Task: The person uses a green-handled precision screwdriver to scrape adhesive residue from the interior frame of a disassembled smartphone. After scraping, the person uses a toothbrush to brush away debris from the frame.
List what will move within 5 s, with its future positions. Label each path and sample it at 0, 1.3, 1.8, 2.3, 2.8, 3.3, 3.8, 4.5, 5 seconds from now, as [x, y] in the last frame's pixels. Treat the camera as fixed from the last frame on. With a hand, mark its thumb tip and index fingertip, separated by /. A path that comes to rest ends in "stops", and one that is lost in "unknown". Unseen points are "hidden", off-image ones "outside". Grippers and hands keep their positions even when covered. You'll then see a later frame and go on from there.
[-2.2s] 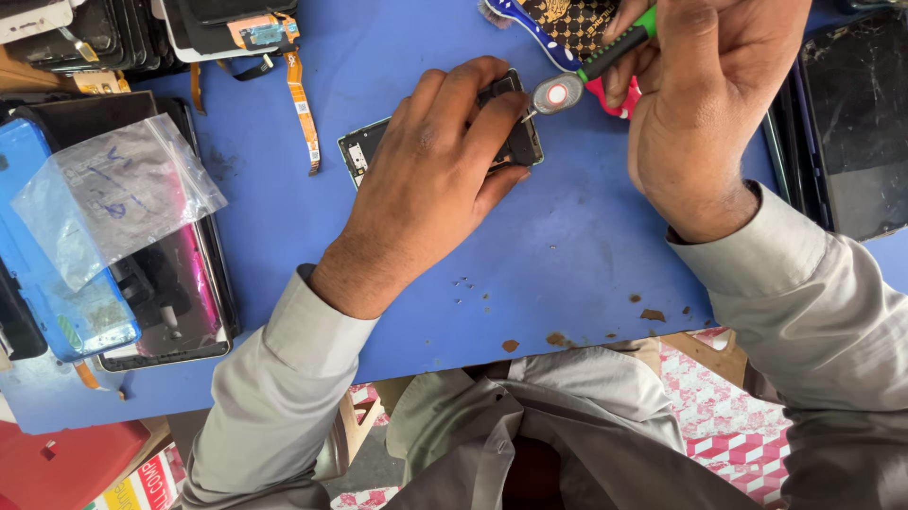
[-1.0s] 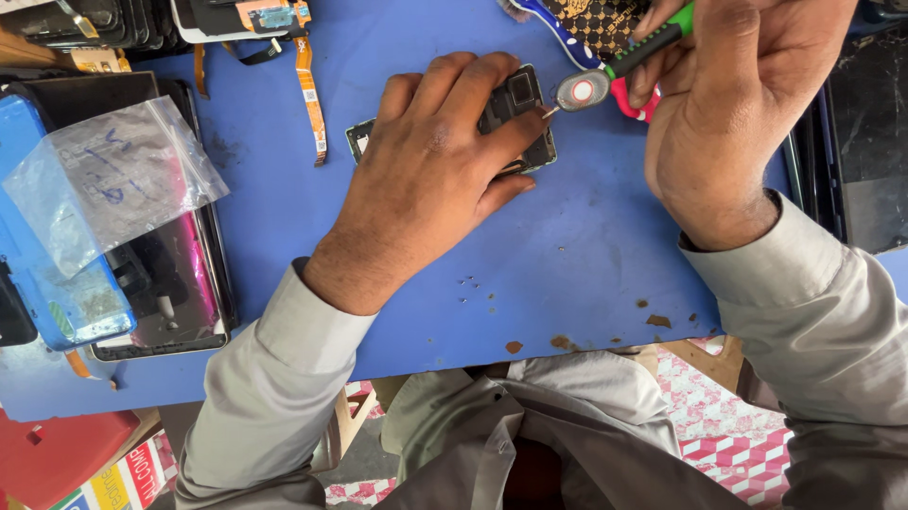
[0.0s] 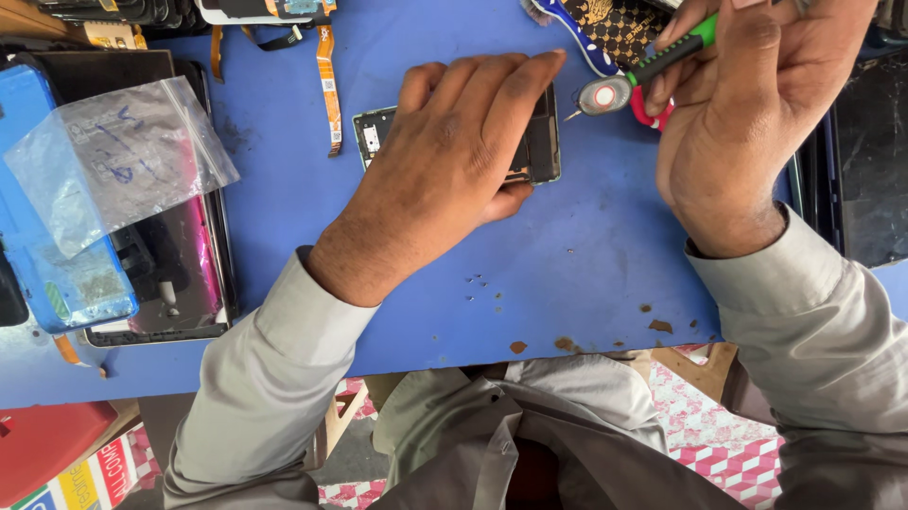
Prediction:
disassembled smartphone frame: [457, 144] [450, 188] stops
left hand: [520, 193]/[552, 55] [540, 230]/[559, 145] [543, 234]/[555, 146] [518, 222]/[528, 151] [520, 222]/[523, 175] [527, 216]/[531, 160] [534, 203]/[521, 172] [530, 221]/[527, 162] [531, 229]/[520, 184]
right hand: outside outside/[713, 61] outside/[702, 84] [752, 4]/[706, 95] [754, 2]/[705, 105] [752, 14]/[709, 79] [744, 24]/[699, 90] [763, 21]/[712, 100] [754, 15]/[700, 115]

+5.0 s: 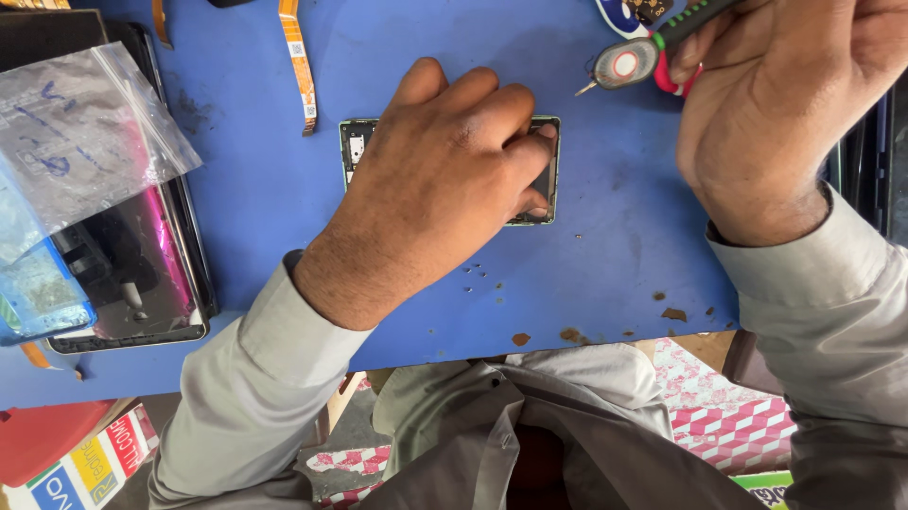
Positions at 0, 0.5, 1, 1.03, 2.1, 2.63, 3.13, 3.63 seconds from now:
left hand: [536, 216]/[524, 164] [533, 218]/[536, 101] [535, 211]/[538, 143] [534, 212]/[537, 146] [535, 198]/[535, 156] [533, 208]/[531, 150] [530, 230]/[543, 147] [503, 225]/[537, 151]
right hand: outside/[738, 79] outside/[740, 70] outside/[771, 4] outside/[771, 5] outside outside/[767, 10] outside/[771, 11] outside/[744, 20]

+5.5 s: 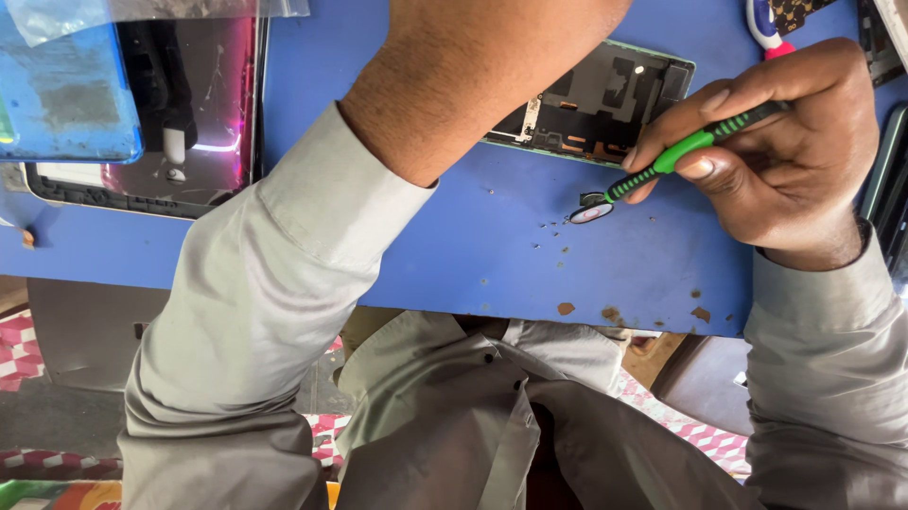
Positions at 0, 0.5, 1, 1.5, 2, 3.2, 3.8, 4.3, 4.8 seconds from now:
green-handled precision screwdriver: [678, 153] [669, 155] [757, 107] [882, 20] [906, 3] [823, 16] [814, 17] [809, 20] [840, 23]
right hand: [686, 150]/[748, 89] [678, 154]/[738, 99] [814, 85]/[853, 37] outside outside [901, 6]/[803, 44] [870, 24]/[802, 33] [870, 18]/[800, 32] [906, 10]/[830, 27]

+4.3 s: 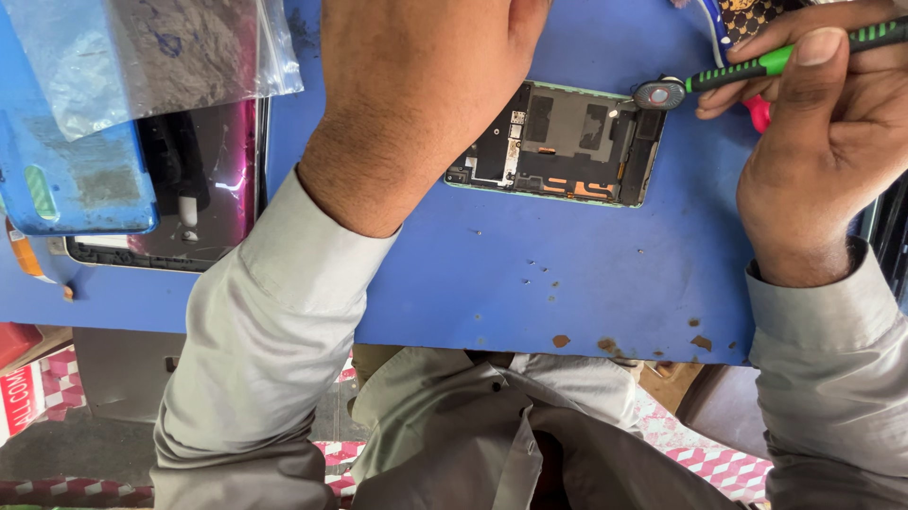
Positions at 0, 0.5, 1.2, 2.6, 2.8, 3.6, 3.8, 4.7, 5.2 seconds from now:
green-handled precision screwdriver: [766, 64] [796, 66] [823, 67] [814, 68] [815, 67] [806, 70] [815, 66] [813, 65] [793, 69]
right hand: [820, 63]/[762, 73] [854, 54]/[790, 68] [904, 51]/[837, 56] [893, 50]/[864, 33] [896, 53]/[879, 29] [882, 59]/[859, 37] [894, 51]/[830, 73] [885, 68]/[903, 47] [852, 65]/[898, 37]

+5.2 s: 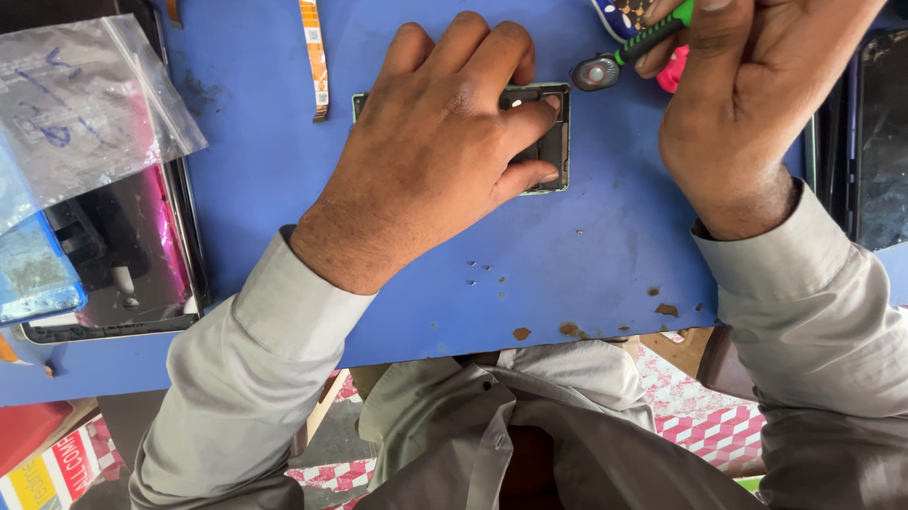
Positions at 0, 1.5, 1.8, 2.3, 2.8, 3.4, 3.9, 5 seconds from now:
left hand: [538, 186]/[538, 120] [538, 180]/[533, 124] [536, 181]/[527, 131] [542, 182]/[532, 127] [540, 180]/[529, 127] [536, 179]/[530, 129] [537, 177]/[529, 130] [535, 178]/[525, 136]
right hand: [721, 13]/outside [640, 29]/outside [629, 50]/outside [625, 41]/outside [606, 53]/outside [616, 51]/outside stops

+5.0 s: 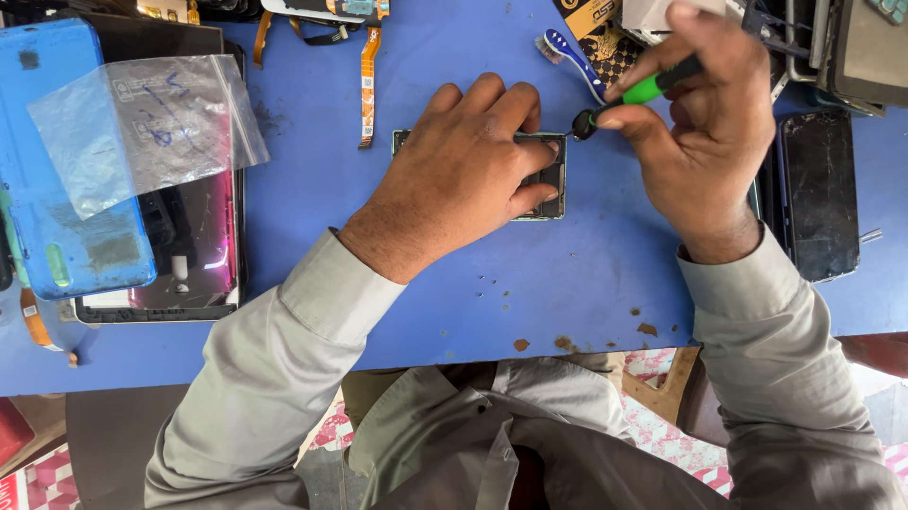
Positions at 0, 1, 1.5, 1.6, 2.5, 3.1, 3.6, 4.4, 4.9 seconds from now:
green-handled precision screwdriver: [644, 91] [655, 76] [650, 78] [650, 77] [640, 90] [636, 95] [635, 102] [636, 95] [635, 92]
right hand: [608, 104]/[677, 17] [630, 76]/[706, 7] [622, 74]/[699, 12] [622, 75]/[698, 11] [620, 96]/[693, 19] [614, 102]/[684, 28] [605, 116]/[666, 44] [607, 99]/[673, 54] [607, 91]/[669, 52]

